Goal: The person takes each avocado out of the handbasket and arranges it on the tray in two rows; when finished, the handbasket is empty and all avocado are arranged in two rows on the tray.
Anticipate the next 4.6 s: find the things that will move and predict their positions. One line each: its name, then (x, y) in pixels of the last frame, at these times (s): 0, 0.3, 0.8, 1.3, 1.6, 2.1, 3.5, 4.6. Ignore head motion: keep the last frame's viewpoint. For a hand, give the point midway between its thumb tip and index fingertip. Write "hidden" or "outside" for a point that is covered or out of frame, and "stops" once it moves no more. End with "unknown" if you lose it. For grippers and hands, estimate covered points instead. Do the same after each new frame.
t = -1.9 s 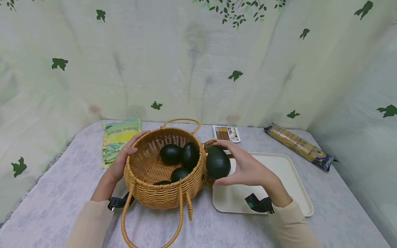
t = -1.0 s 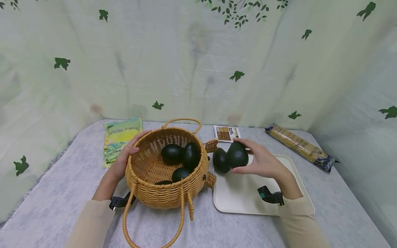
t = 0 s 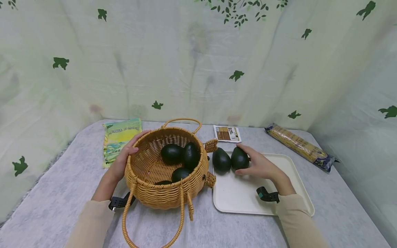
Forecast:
right hand: (230, 157) (230, 158) (230, 157) (231, 154) (228, 148) (221, 144) (181, 139) (161, 143)

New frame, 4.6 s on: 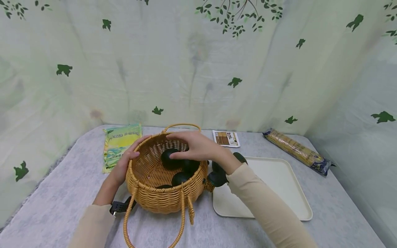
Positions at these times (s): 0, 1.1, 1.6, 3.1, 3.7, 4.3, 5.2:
dark green avocado: (172, 158) (172, 158) (172, 158) (170, 162) (168, 163) (165, 167) (159, 160)
right hand: (162, 147) (145, 145) (144, 156) (156, 160) (158, 163) (154, 164) (148, 157)

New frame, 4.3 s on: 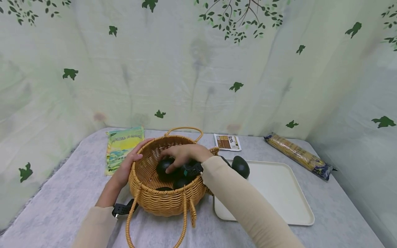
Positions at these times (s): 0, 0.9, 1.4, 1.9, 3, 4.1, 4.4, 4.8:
dark green avocado: (167, 169) (162, 162) (164, 159) (168, 161) (178, 163) (188, 160) (195, 159) (201, 161)
right hand: (156, 166) (150, 159) (152, 155) (156, 154) (168, 160) (181, 160) (188, 160) (193, 162)

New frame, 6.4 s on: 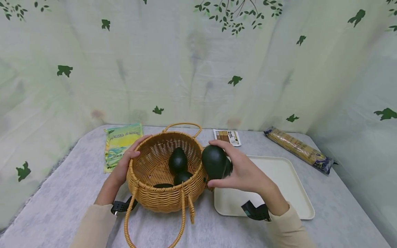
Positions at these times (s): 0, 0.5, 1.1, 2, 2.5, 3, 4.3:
dark green avocado: (215, 161) (229, 158) (244, 153) (259, 154) (259, 158) (258, 161) (256, 162)
right hand: (203, 163) (219, 158) (233, 153) (248, 155) (250, 157) (248, 161) (245, 156)

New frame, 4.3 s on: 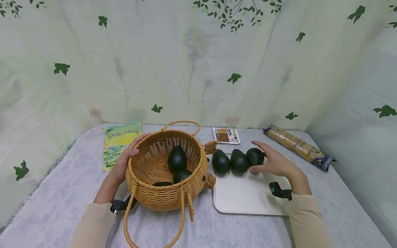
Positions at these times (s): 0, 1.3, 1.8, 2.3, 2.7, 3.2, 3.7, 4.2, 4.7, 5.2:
right hand: (245, 154) (222, 145) (205, 147) (186, 148) (177, 149) (165, 157) (161, 159) (154, 161) (150, 164) (150, 161)

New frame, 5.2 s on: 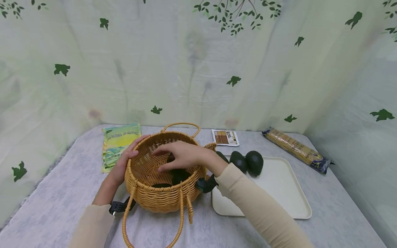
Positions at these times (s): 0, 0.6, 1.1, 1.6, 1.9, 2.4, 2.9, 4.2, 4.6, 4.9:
dark green avocado: (174, 161) (174, 161) (174, 162) (173, 163) (169, 165) (163, 172) (162, 173) (153, 176) (147, 174) (146, 174)
right hand: (150, 162) (154, 160) (157, 160) (157, 161) (157, 163) (156, 171) (154, 172) (151, 172) (145, 170) (146, 166)

